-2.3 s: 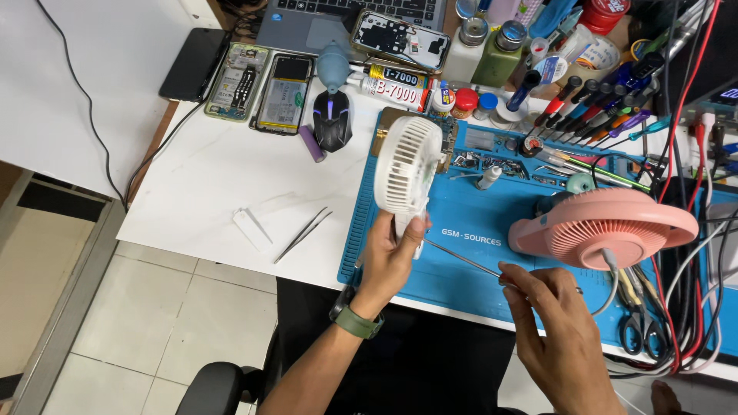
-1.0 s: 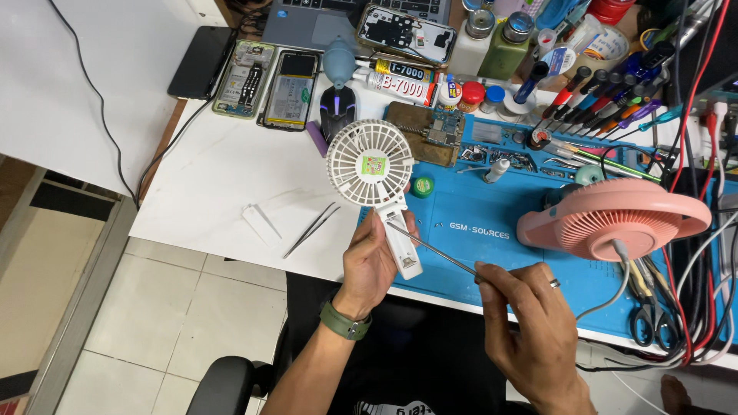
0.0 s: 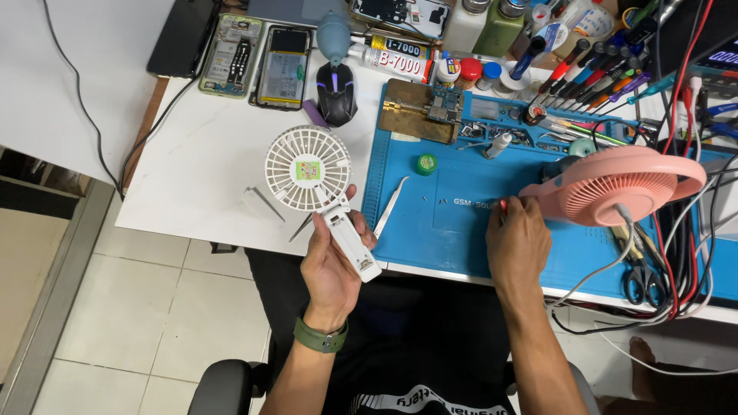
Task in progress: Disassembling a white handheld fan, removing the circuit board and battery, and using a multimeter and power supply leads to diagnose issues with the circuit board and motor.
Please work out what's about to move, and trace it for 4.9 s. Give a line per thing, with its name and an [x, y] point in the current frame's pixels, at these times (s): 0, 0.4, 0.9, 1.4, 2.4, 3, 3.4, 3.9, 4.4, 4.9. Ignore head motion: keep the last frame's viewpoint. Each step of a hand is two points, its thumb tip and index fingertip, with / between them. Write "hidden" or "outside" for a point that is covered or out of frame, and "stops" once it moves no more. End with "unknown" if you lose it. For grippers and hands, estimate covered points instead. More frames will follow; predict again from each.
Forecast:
white handheld fan: [319, 196] [314, 191] [289, 189] [223, 195] [397, 202] [385, 212] [392, 225] [401, 237] [402, 232] [403, 222]
red-handled screwdriver: [503, 207] [460, 205] [455, 195] [483, 210] [585, 264] [514, 262] [515, 284] [585, 317] [494, 231] [554, 245]
small round green container: [426, 165] [426, 165] [426, 165] [430, 144] hidden hidden hidden [428, 146] stops
left hand: [315, 220]/[352, 194] [302, 214]/[345, 192] [275, 219]/[325, 188] [176, 250]/[301, 217] [381, 230]/[413, 219] [368, 244]/[402, 226] [371, 261]/[404, 236] [373, 253]/[421, 261] [364, 228]/[448, 237] [375, 238]/[428, 249]
right hand: [502, 211]/[505, 217] [460, 206]/[463, 210] [444, 199]/[441, 193] [423, 156]/[442, 140] [646, 260]/[643, 256] [576, 281]/[622, 261] [585, 300]/[627, 295] [609, 294]/[624, 256] [452, 221]/[469, 172] [602, 241]/[604, 191]

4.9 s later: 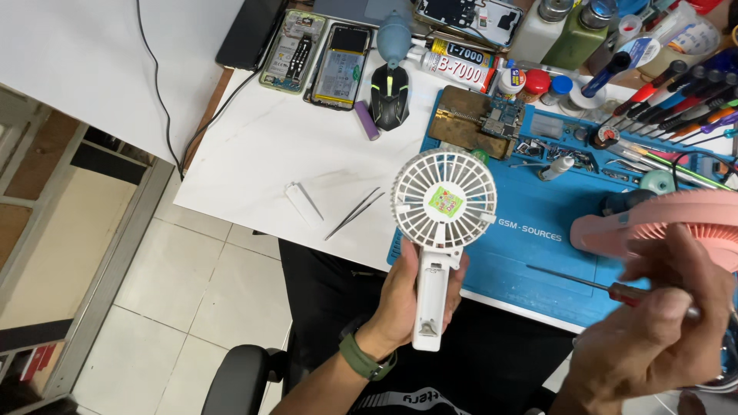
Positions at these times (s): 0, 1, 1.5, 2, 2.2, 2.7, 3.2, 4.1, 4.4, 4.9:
white handheld fan: [441, 235] [434, 231] [420, 222] [412, 223] [406, 221] [382, 210] [417, 217] [418, 215] [410, 213] [410, 210]
red-handled screwdriver: [608, 288] [556, 303] [540, 291] [519, 276] [510, 269] [477, 270] [506, 280] [519, 283] [535, 267] [518, 255]
left hand: [410, 247]/[463, 266] [411, 256]/[450, 254] [399, 246]/[436, 246] [392, 242]/[431, 249] [383, 243]/[421, 246] [372, 252]/[396, 203] [402, 259]/[422, 210] [405, 244]/[423, 197] [397, 247]/[414, 196] [394, 232]/[429, 228]
right hand: [668, 295]/[679, 237] [636, 342]/[661, 301] [545, 319]/[558, 283] [529, 289]/[523, 252] [519, 289]/[522, 246] [495, 289]/[467, 290] [519, 288]/[508, 319] [547, 308]/[533, 283] [554, 304]/[569, 262] [527, 287]/[540, 237]

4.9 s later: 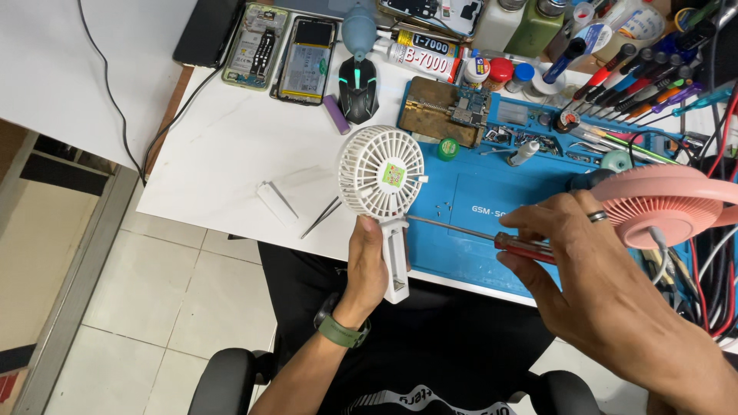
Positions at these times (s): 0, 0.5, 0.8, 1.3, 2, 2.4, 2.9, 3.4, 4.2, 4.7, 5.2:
white handheld fan: [384, 202] [386, 203] [389, 203] [396, 202] [398, 202] [398, 202] [402, 201] [437, 186] [424, 184] [416, 184] [414, 185]
red-handled screwdriver: [490, 237] [478, 220] [481, 216] [491, 215] [493, 213] [500, 226] [506, 229] [516, 234] [521, 239] [511, 236] [503, 240]
left hand: [368, 224]/[404, 218] [369, 216]/[408, 221] [370, 214]/[410, 221] [380, 214]/[412, 218] [381, 214]/[413, 216] [384, 214]/[413, 216] [388, 214]/[414, 213] [434, 204]/[433, 177] [406, 204]/[421, 184] [399, 205]/[415, 193] [396, 203]/[413, 192]
right hand: [500, 268]/[509, 219] [489, 246]/[491, 212] [493, 252]/[495, 216] [508, 247]/[505, 211] [511, 243]/[513, 217] [520, 244]/[516, 221] [528, 250]/[520, 224] [534, 248]/[533, 240] [543, 252]/[536, 245] [537, 252]/[530, 244] [519, 257]/[515, 248]

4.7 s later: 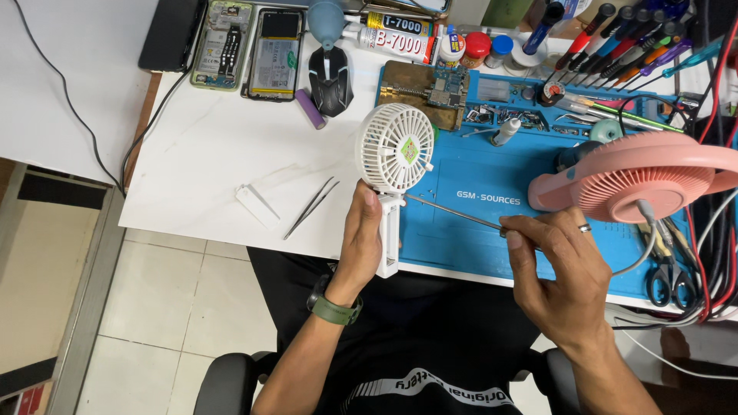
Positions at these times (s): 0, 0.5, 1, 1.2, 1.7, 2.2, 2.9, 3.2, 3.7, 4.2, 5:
white handheld fan: [392, 178] [390, 178] [379, 176] [379, 176] [385, 179] [386, 180] [391, 180] [393, 181] [395, 182] [411, 184] [419, 190]
red-handled screwdriver: [490, 225] [483, 229] [477, 231] [474, 230] [486, 220] [487, 213] [490, 221] [492, 219] [498, 224] [465, 241] [479, 237]
left hand: [374, 201]/[394, 186] [371, 199]/[391, 185] [359, 197]/[384, 194] [359, 197]/[384, 192] [365, 201]/[387, 184] [366, 200]/[387, 175] [373, 204]/[391, 183] [375, 203]/[394, 180] [380, 204]/[392, 174] [398, 212]/[403, 175] [403, 224]/[407, 178]
right hand: [517, 240]/[509, 232] [500, 246]/[495, 237] [500, 247]/[491, 237] [493, 246]/[484, 236] [507, 234]/[506, 212] [510, 233]/[512, 210] [527, 234]/[513, 218] [521, 243]/[510, 223] [529, 244]/[520, 231] [480, 265]/[475, 248] [431, 221]/[434, 215]

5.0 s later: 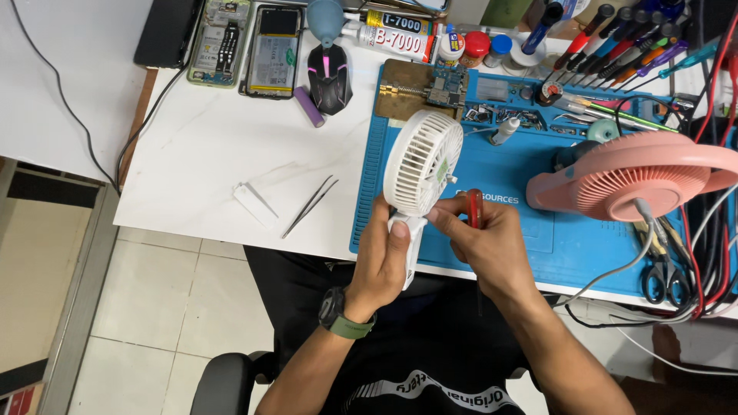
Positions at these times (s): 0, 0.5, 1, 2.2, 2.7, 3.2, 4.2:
white handheld fan: [417, 190] [435, 187] [434, 170] [421, 172] [432, 173] [453, 172] [460, 170]
red-handled screwdriver: [476, 236] [478, 233] [480, 226] [470, 210] [468, 216] [479, 233] [469, 234]
left hand: [401, 224]/[405, 178] [424, 233]/[419, 172] [425, 202]/[419, 158] [402, 191]/[409, 158] [424, 203]/[415, 163] [439, 212]/[433, 160] [434, 208]/[438, 157]
right hand: [429, 221]/[432, 215] [433, 212]/[444, 225] [441, 202]/[440, 203] [430, 202]/[437, 209] [436, 201]/[435, 200] [443, 204]/[446, 212] [440, 201]/[446, 205]

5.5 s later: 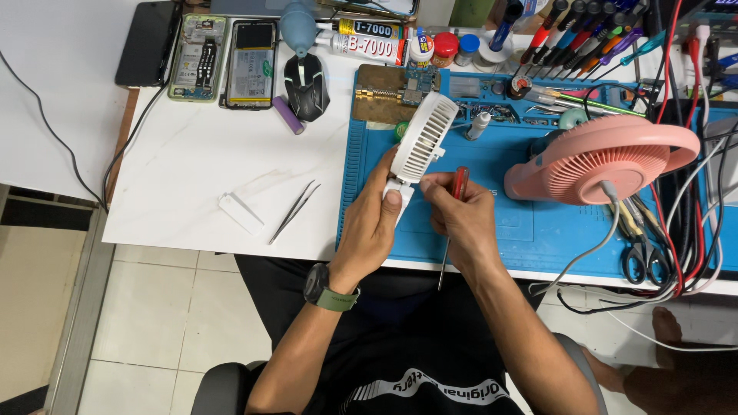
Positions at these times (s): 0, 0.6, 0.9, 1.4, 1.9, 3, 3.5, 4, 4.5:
white handheld fan: [416, 159] [423, 162] [402, 153] [348, 208] [319, 212] [229, 201] [364, 218] [372, 233] [386, 212]
white fan casing half: hidden hidden hidden hidden hidden hidden hidden [331, 235] [270, 240]
red-handled screwdriver: [452, 221] [460, 189] [472, 181] [479, 210] [487, 208] stops
left hand: [398, 193]/[399, 149] [408, 205]/[401, 159] [380, 182]/[381, 147] [302, 201]/[322, 172] [263, 211]/[285, 177] [210, 227]/[198, 175] [363, 251]/[347, 202] [346, 260]/[335, 214] [267, 270]/[265, 226]
right hand: [423, 192]/[424, 191] [407, 177]/[452, 113] [426, 155]/[450, 122] [442, 202]/[442, 203] [456, 198]/[459, 165] [321, 192]/[318, 188] [391, 259]/[384, 227] [399, 253]/[382, 228] [442, 215]/[404, 223]

